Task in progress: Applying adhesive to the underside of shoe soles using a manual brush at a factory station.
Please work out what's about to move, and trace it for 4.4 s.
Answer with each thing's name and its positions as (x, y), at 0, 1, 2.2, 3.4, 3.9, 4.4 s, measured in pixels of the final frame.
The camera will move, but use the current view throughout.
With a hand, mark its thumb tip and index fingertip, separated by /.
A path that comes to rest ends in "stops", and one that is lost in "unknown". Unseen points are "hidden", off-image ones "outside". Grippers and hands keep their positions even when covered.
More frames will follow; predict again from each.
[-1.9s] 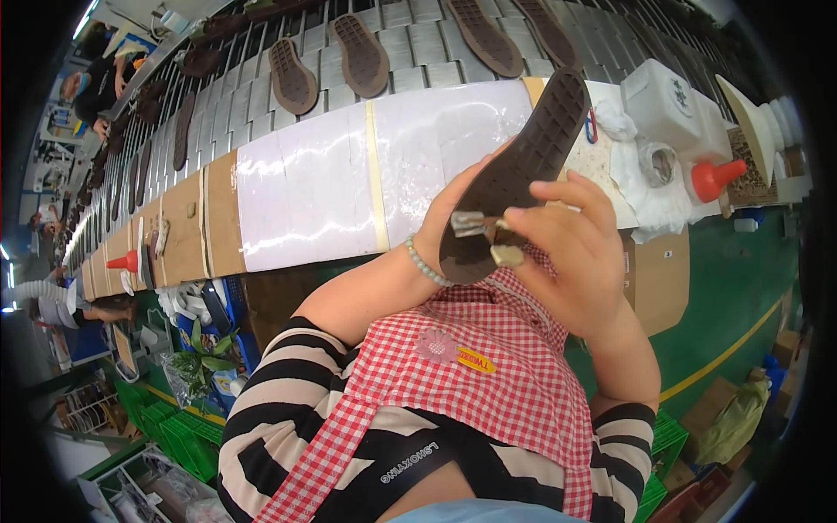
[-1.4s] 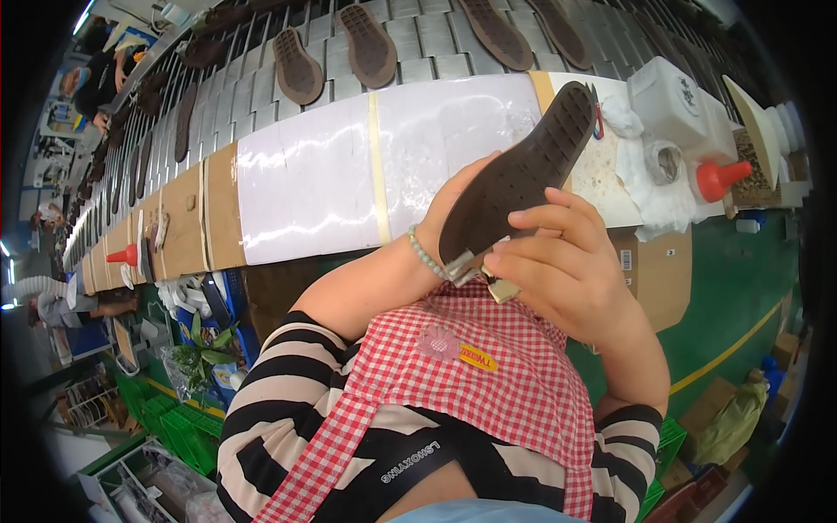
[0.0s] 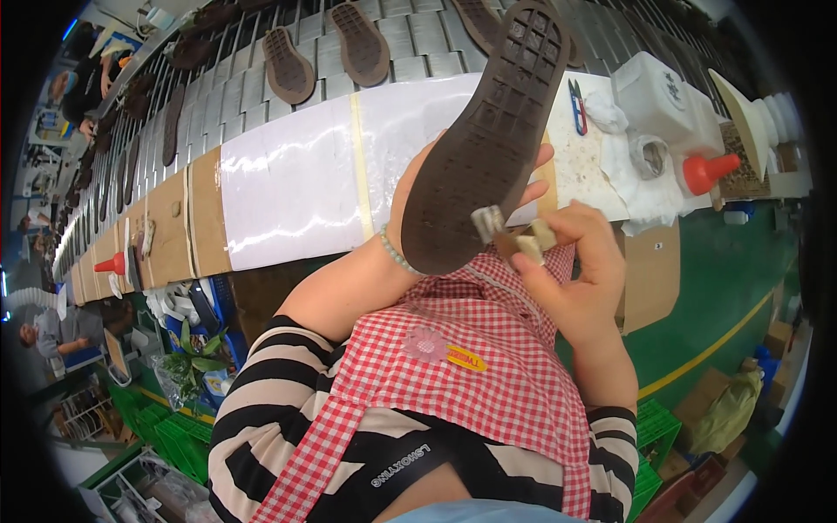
small adhesive brush: (510, 237) (573, 184) (585, 167) (478, 177) (491, 189) (493, 188)
brown rubber shoe sole: (488, 141) (501, 158) (504, 168) (308, 96) (240, 84) (240, 84)
brown rubber shoe sole: (173, 124) (173, 124) (173, 124) (173, 124) (173, 124) (83, 110)
left hand: (476, 139)/(516, 123) (535, 217)/(534, 171) (545, 209)/(543, 166) (263, 102)/(309, 76) (204, 90)/(198, 89) (176, 104)/(193, 92)
right hand: (514, 265)/(538, 221) (580, 212)/(609, 177) (592, 197)/(621, 160) (491, 189)/(493, 153) (500, 191)/(497, 164) (503, 194)/(499, 166)

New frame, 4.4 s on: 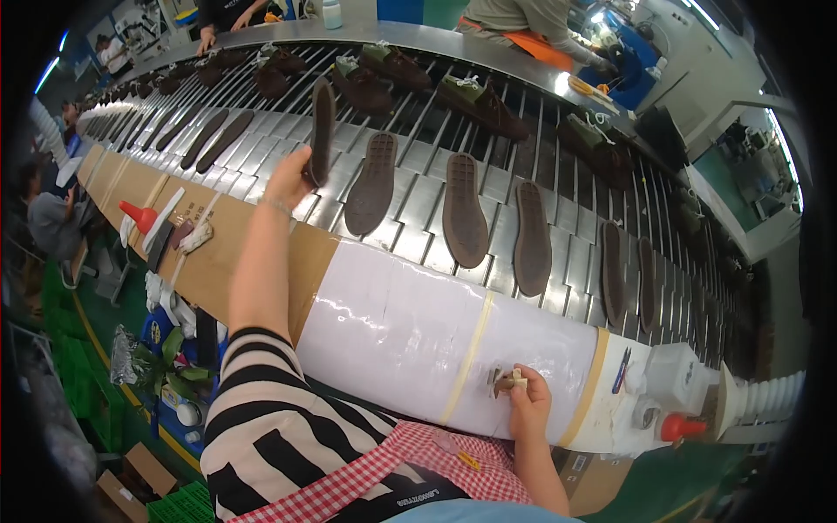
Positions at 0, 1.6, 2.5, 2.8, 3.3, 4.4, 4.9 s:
small adhesive brush: (506, 380) (634, 387) (582, 410) (548, 425) (503, 443) (518, 452) (508, 453)
brown rubber shoe sole: (320, 131) (509, 354) (533, 411) (544, 405) (541, 392) stops
left hand: (306, 147)/(323, 148) (484, 332)/(519, 340) (505, 400)/(530, 420) (516, 396)/(540, 414) (524, 381)/(547, 389) (525, 364)/(559, 373) (528, 369)/(562, 381)
right hand: (512, 388)/(516, 366) (634, 395)/(651, 383) (586, 430)/(602, 414) (559, 441)/(569, 426) (515, 459)/(523, 443) (515, 470)/(546, 450) (514, 467)/(541, 450)

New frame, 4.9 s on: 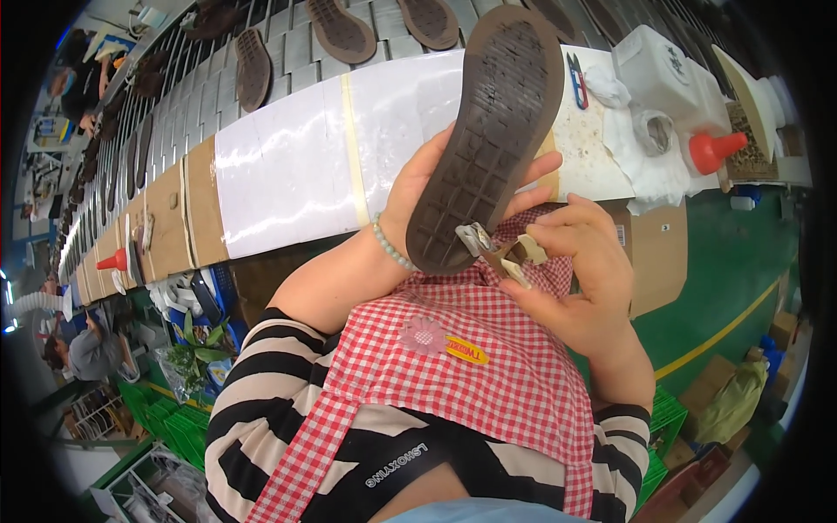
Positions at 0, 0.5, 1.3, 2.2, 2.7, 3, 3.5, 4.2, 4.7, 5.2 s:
small adhesive brush: (496, 254) (553, 194) (640, 131) (674, 150) (526, 173) (475, 192) (455, 248) (461, 247) (488, 253) (512, 221)
brown rubber shoe sole: (488, 141) (505, 149) (499, 144) (389, 175) (481, 140) (492, 140) (484, 143) (486, 158) (497, 171) (477, 132)
left hand: (465, 125)/(526, 122) (471, 140)/(532, 142) (461, 132)/(521, 134) (344, 137)/(416, 138) (438, 106)/(502, 102) (452, 111)/(527, 110) (455, 109)/(517, 110) (466, 113)/(525, 120) (483, 128)/(536, 133) (446, 90)/(511, 88)
right hand: (520, 273)/(541, 233) (564, 226)/(588, 190) (650, 151)/(671, 126) (682, 160)/(692, 149) (558, 205)/(572, 152) (510, 223)/(499, 182) (498, 261)/(479, 229) (504, 264)/(482, 240) (529, 263)/(505, 242) (529, 253)/(545, 203)

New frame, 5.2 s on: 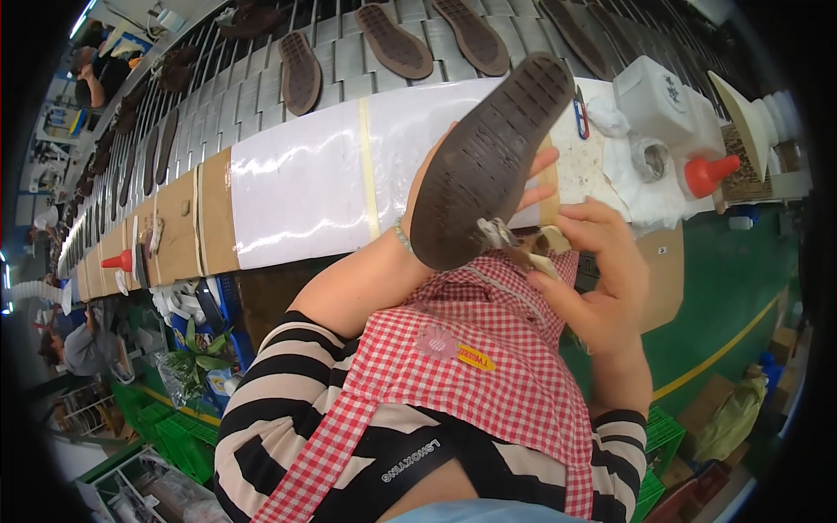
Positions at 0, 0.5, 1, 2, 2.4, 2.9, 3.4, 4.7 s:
small adhesive brush: (518, 247) (505, 248) (553, 211) (512, 218) (524, 200) (576, 160) (562, 135) (488, 197)
brown rubber shoe sole: (489, 162) (491, 154) (505, 162) (517, 181) (515, 205) (509, 209) (402, 131) (287, 69)
brown rubber shoe sole: (166, 146) (166, 146) (166, 146) (166, 146) (166, 146) (166, 146) (166, 146) (191, 105)
left hand: (463, 121)/(523, 122) (502, 145)/(528, 119) (495, 151)/(541, 140) (512, 185)/(550, 179) (495, 169)/(548, 179) (496, 176)/(546, 180) (334, 107)/(415, 79) (210, 123)/(188, 127)
right hand: (532, 277)/(549, 232) (528, 266)/(548, 226) (562, 237)/(588, 201) (537, 234)/(555, 190) (545, 224)/(554, 178) (585, 193)/(602, 147) (568, 159)/(589, 114) (495, 204)/(493, 173)

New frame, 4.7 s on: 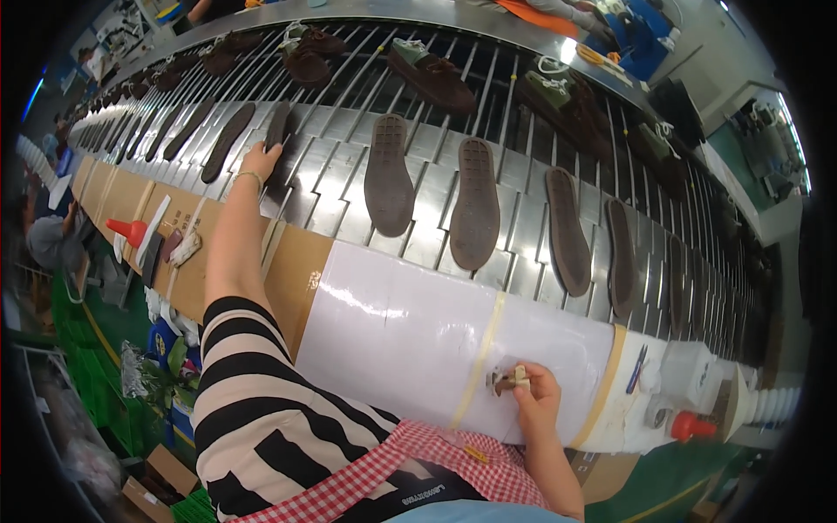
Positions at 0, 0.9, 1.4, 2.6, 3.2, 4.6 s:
small adhesive brush: (507, 380) (669, 417) (652, 394) (581, 442) (537, 465) (541, 463)
brown rubber shoe sole: (277, 128) (620, 449) (629, 467) (584, 451) (581, 437) (585, 435)
left hand: (282, 157)/(258, 142) (500, 314)/(550, 313) (529, 359)/(570, 362) (547, 416)/(570, 423) (553, 401)/(574, 406) (556, 387)/(588, 394)
right hand: (511, 389)/(518, 363) (666, 426)/(684, 419) (652, 400)/(665, 390) (589, 451)/(602, 443) (549, 473)/(557, 466) (538, 476)/(566, 460)

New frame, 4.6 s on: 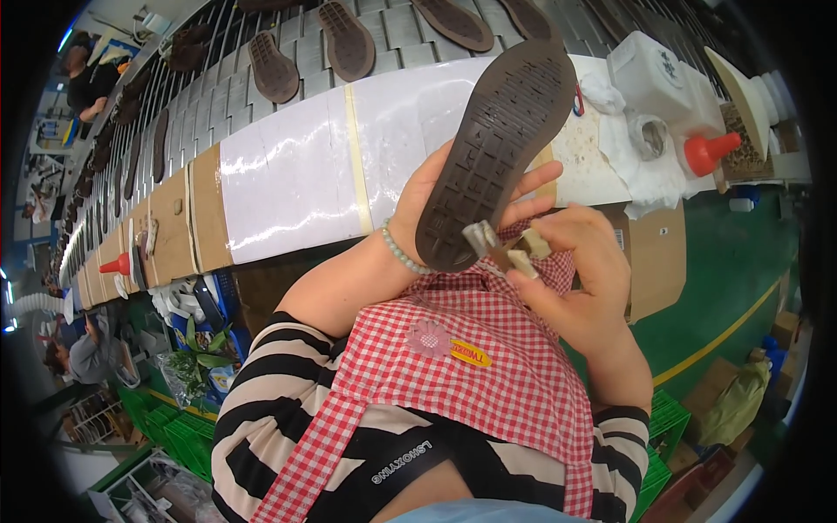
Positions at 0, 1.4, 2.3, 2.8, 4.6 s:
small adhesive brush: (502, 250) (590, 173) (665, 142) (605, 173) (467, 251)
brown rubber shoe sole: (496, 154) (509, 168) (412, 170) (479, 147) (510, 177)
left hand: (468, 134)/(526, 129) (472, 153)/(537, 158) (367, 132)/(426, 133) (450, 119)/(502, 116) (492, 146)/(546, 148)
right hand: (515, 276)/(536, 232) (603, 194)/(631, 161) (671, 153)/(681, 132) (612, 209)/(634, 155) (511, 265)/(488, 245)

